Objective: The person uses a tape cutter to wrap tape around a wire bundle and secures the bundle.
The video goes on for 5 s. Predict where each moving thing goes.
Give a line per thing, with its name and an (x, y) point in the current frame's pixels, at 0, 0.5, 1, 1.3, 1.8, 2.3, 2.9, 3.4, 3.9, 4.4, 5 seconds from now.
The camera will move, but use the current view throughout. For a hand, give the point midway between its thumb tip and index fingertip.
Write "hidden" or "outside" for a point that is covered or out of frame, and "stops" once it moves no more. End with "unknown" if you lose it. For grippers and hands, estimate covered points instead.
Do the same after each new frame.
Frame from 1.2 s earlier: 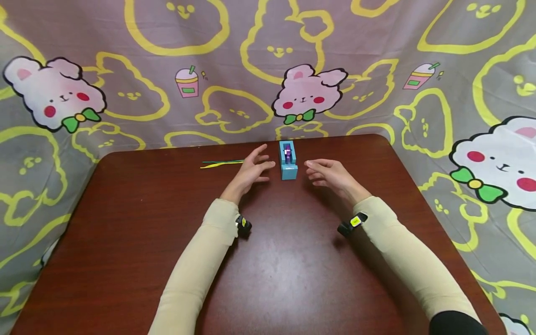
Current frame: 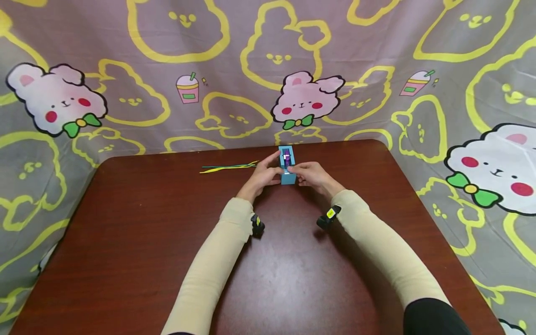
right hand: (288, 170) (288, 169) (287, 168) (288, 168) (288, 165) (287, 165) (288, 168) (288, 172) (290, 176) (291, 179) (292, 182)

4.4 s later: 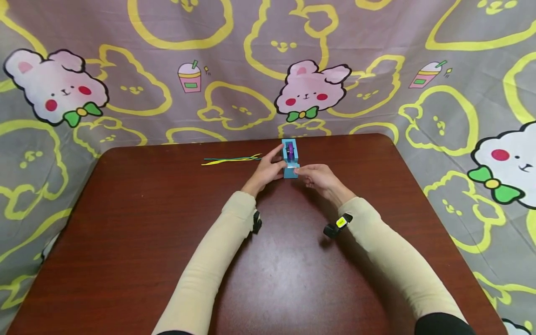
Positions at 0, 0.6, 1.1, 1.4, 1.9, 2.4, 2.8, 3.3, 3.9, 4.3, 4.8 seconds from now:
clear tape strip: (292, 166) (293, 167) (294, 169) (294, 170) (294, 173) (295, 175) (296, 177) (297, 179) (298, 182) stops
right hand: (294, 173) (295, 176) (295, 180) (296, 182) (296, 187) (297, 190) (299, 193) (300, 198) (302, 202) (304, 205) (303, 207)

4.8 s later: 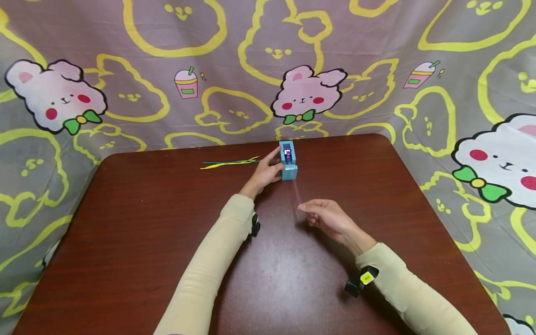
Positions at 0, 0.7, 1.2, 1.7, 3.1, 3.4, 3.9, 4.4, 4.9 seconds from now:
left hand: (283, 156) (283, 155) (283, 156) (283, 156) (223, 160) (223, 162) (223, 165) (222, 166) (219, 167)
right hand: (300, 210) (299, 218) (300, 223) stops

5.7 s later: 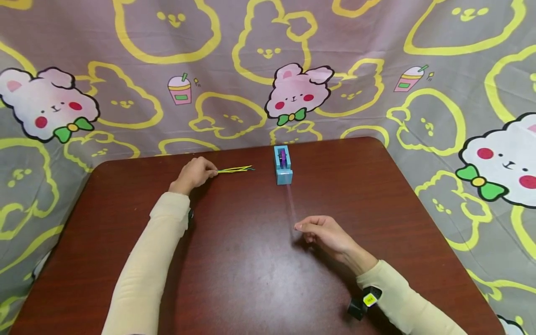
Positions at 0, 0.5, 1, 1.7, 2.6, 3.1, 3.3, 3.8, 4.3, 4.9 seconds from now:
yellow and green wire bundle: (224, 170) (223, 171) (238, 184) (284, 198) (298, 212) stops
left hand: (216, 173) (216, 173) (231, 186) (275, 201) (288, 215) stops
right hand: (295, 230) (296, 228) (297, 226) (296, 219) (295, 226) (295, 226) (295, 226) (294, 224) (292, 219) (291, 219)

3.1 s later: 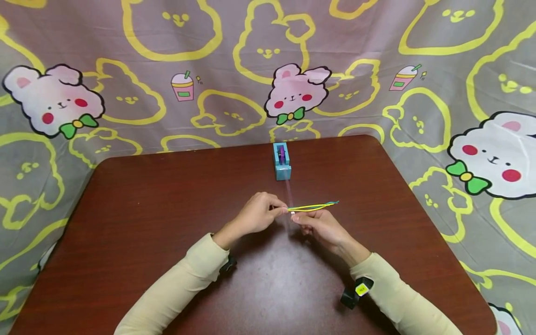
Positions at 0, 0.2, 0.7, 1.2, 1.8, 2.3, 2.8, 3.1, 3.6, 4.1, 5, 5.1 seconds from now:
left hand: (288, 212) (288, 211) (287, 211) (287, 211) (286, 212) (286, 212) (286, 211) (286, 212) (285, 210) (286, 210) (271, 202) (271, 202)
right hand: (293, 220) (293, 219) (292, 218) (291, 214) (289, 214) (293, 211) (301, 212) (303, 216) (303, 215) (308, 214) (307, 207) (308, 206)

